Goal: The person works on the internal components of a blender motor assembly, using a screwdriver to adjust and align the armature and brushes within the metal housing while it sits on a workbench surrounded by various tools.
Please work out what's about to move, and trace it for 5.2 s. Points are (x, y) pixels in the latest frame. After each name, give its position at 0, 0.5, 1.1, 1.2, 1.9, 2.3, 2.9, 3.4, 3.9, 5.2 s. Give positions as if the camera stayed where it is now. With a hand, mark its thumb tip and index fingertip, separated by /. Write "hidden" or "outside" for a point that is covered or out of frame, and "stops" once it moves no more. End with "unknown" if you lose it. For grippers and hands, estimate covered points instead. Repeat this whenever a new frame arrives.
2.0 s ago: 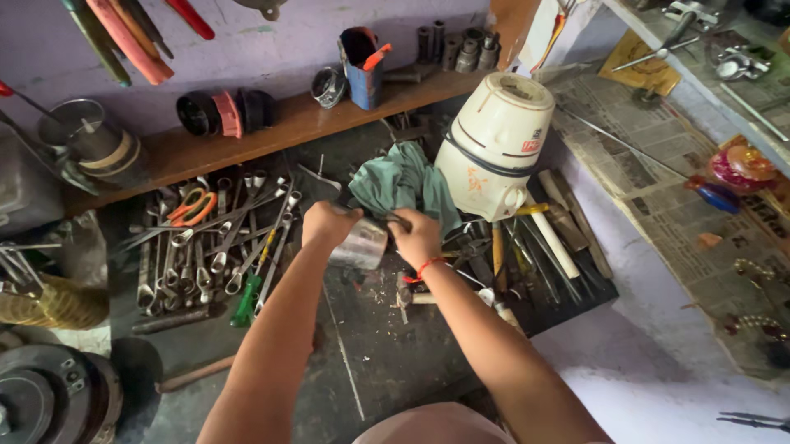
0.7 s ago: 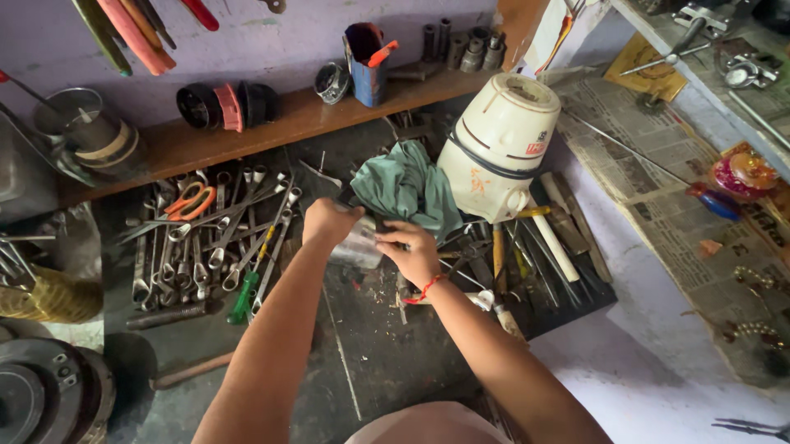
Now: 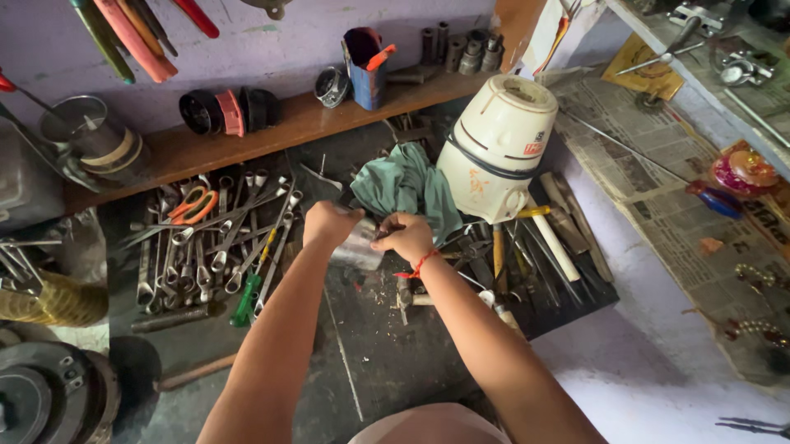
small dark piece of sandpaper: (386, 229) (390, 237) (393, 227) (391, 221) (390, 231) (386, 216) (391, 233) (387, 231) (384, 225) (379, 248)
right hand: (375, 246)/(382, 232) (376, 242)/(386, 234) (378, 224)/(386, 224) (376, 221)/(382, 221) (372, 226)/(381, 226) (378, 210)/(382, 210) (372, 229)/(383, 230) (369, 227)/(383, 227) (368, 217)/(381, 218) (368, 250)/(375, 236)

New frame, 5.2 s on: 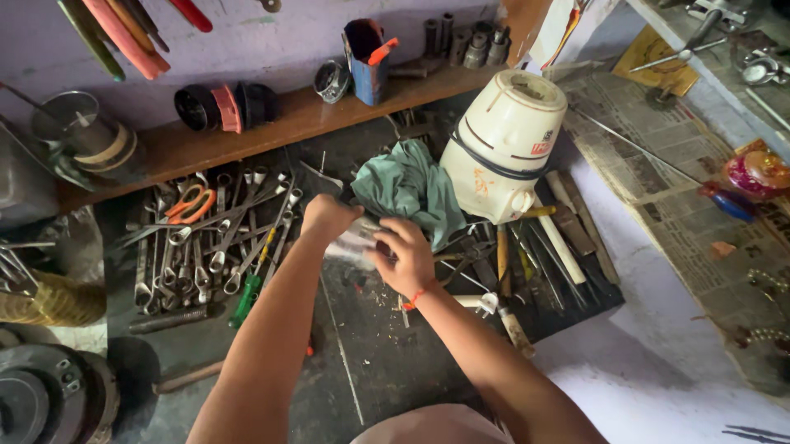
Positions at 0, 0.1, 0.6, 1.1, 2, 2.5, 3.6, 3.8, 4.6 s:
small dark piece of sandpaper: (384, 249) (382, 247) (389, 227) (387, 229) (385, 230) hidden (381, 229) (378, 239) (377, 242)
right hand: (372, 251)/(379, 237) (372, 262)/(376, 245) (378, 243)/(378, 230) (377, 226)/(378, 223) (376, 228)/(377, 225) (379, 231)/(379, 233) (376, 222)/(380, 223) (371, 232)/(376, 236) (373, 234)/(376, 240)

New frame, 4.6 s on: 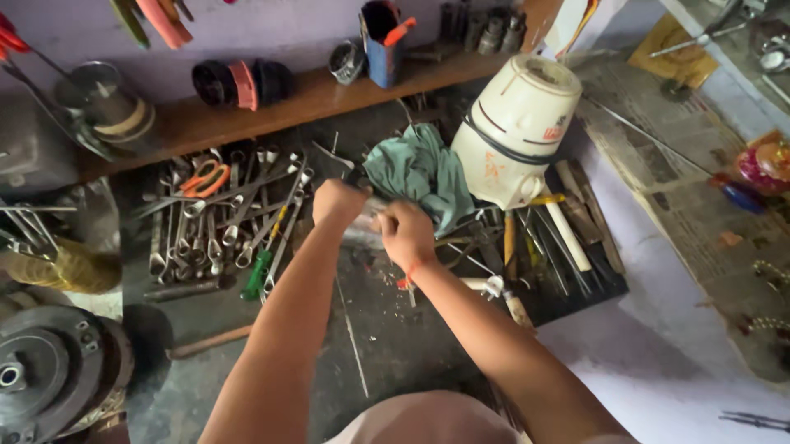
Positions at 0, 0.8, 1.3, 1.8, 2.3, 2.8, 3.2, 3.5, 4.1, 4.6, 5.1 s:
left hand: (371, 191)/(345, 194) (366, 190)/(340, 194) (368, 190)/(342, 194) (369, 189)/(342, 189) (369, 192)/(343, 193) (370, 191)/(343, 189) (372, 190)/(345, 189) (372, 188)/(345, 186) (373, 198)/(347, 192) (378, 201)/(347, 189) (346, 187)/(318, 190)
right hand: (383, 214)/(386, 219) (383, 202)/(389, 204) (385, 201)/(388, 203) (389, 205)/(390, 207) (384, 215)/(384, 214) (386, 203)/(387, 204) (387, 204)/(387, 206) (386, 215)/(388, 215) (387, 226)/(387, 226) (379, 223)/(376, 215) (384, 205)/(386, 204)

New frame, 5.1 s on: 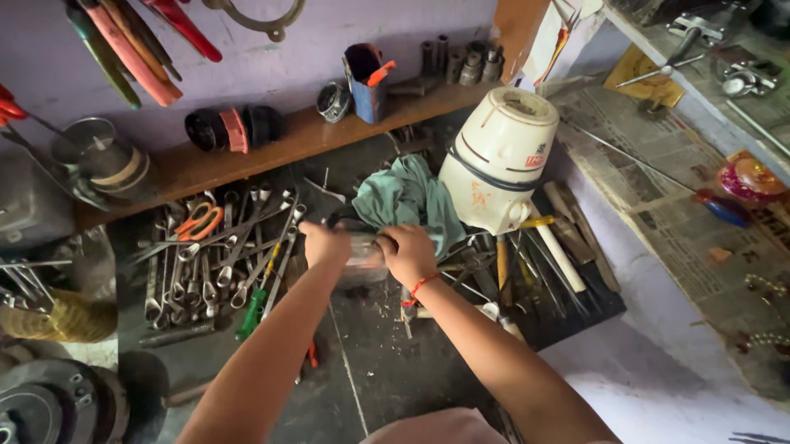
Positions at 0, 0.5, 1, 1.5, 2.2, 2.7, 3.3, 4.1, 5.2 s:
steel blender jar with black base: (362, 253) (365, 258) (362, 253) (366, 255) (362, 255) (366, 256) (366, 259) (370, 272) (358, 274)
left hand: (343, 222)/(316, 226) (363, 300)/(340, 235) (373, 290)/(346, 245) (372, 287)/(342, 243) (353, 296)/(347, 233) (357, 294)/(347, 243) (358, 293)/(349, 244) (354, 300)/(347, 256) (369, 248)/(346, 224)
right hand: (380, 238)/(382, 237) (381, 244)/(382, 244) (376, 255)/(369, 246) (380, 269)/(373, 258) (371, 266)/(370, 266) (378, 247)/(374, 246) (376, 250)/(377, 250) (385, 250)/(383, 249) (377, 269)/(377, 267)

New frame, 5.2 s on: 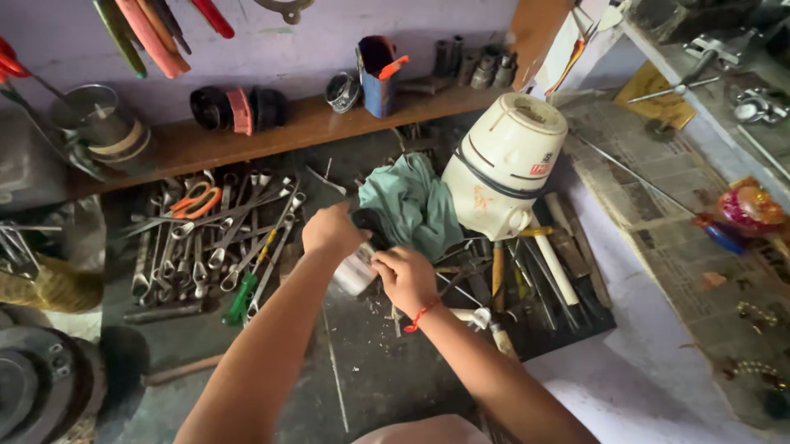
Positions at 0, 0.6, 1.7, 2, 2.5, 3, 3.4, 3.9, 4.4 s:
right hand: (377, 260)/(378, 258) (376, 255)/(375, 254) (384, 235)/(387, 236) (390, 266)/(385, 264) (384, 251)/(382, 250) (380, 247)/(378, 246) (379, 249)/(379, 249) (378, 250)/(380, 251) (381, 254)/(382, 257)

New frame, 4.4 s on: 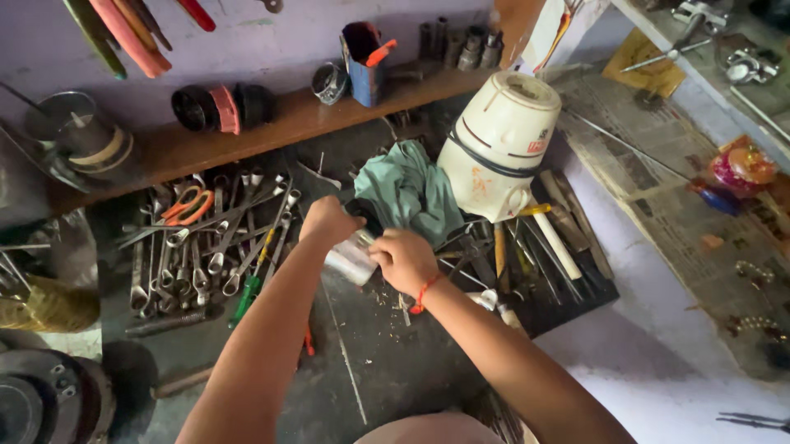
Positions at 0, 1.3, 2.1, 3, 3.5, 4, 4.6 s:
yellow-handled screwdriver: (526, 211) (526, 211) (500, 231) (414, 267) (413, 268) (414, 260) (401, 276)
right hand: (375, 248)/(376, 251) (456, 261)/(458, 249) (528, 245)/(518, 230) (432, 279)/(428, 269) (429, 278)/(426, 269) (430, 267)/(427, 262) (424, 289)/(422, 278)

